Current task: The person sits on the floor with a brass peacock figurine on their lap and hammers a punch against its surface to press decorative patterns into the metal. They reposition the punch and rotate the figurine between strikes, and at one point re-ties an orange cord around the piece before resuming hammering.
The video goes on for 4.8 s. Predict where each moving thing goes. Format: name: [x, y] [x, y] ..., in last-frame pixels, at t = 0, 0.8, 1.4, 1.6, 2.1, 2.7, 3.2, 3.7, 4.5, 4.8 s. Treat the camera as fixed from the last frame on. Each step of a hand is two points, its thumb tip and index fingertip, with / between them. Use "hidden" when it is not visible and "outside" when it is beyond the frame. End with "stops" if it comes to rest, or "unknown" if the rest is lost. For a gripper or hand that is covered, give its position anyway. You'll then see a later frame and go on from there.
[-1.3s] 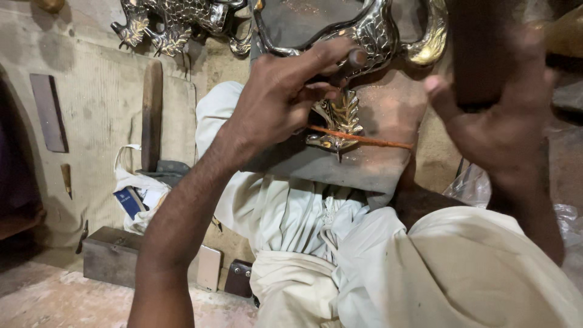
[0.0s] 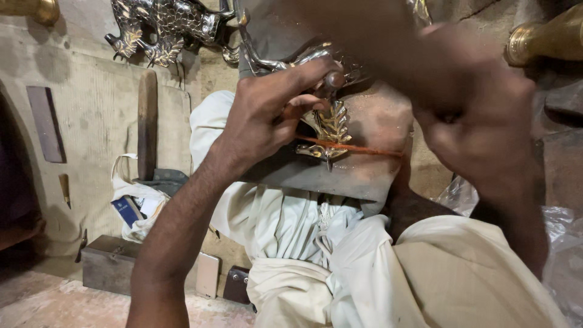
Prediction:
flat wooden mallet bar: [392, 50] [376, 61] [368, 79] [371, 78] [339, 82] [287, 82] [282, 82] [280, 91] [317, 74] [294, 97]
left hand: [288, 106]/[323, 71] [285, 103]/[315, 84] [285, 104]/[319, 82] [292, 100]/[309, 80] [279, 105]/[272, 90] [285, 107]/[272, 97] [280, 109]/[263, 100] [275, 109]/[264, 101] [279, 108]/[265, 100] [278, 115]/[265, 101]
right hand: [425, 96]/[432, 40] [433, 107]/[433, 47] [435, 121]/[423, 50] [440, 122]/[426, 49] [410, 91]/[408, 21] [393, 102]/[366, 15] [367, 75]/[364, 13] [381, 87]/[379, 34] [401, 77]/[399, 39] [397, 90]/[397, 43]

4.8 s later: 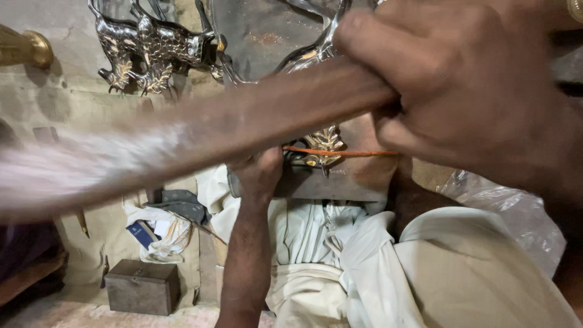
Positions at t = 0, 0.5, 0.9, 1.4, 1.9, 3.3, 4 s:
flat wooden mallet bar: [282, 111] [306, 92] [296, 99] [308, 83] [292, 144] [292, 152] [332, 125]
left hand: [273, 126]/[259, 114] [274, 117]/[256, 111] [275, 120]/[259, 110] [254, 130]/[210, 122] [286, 132]/[262, 117] [266, 134]/[237, 113] [281, 137]/[251, 117]
right hand: [383, 90]/[375, 46] [386, 90]/[376, 32] [381, 97]/[365, 27] [410, 104]/[390, 39] [337, 135]/[299, 104] [304, 149]/[270, 89] [318, 147]/[278, 88]

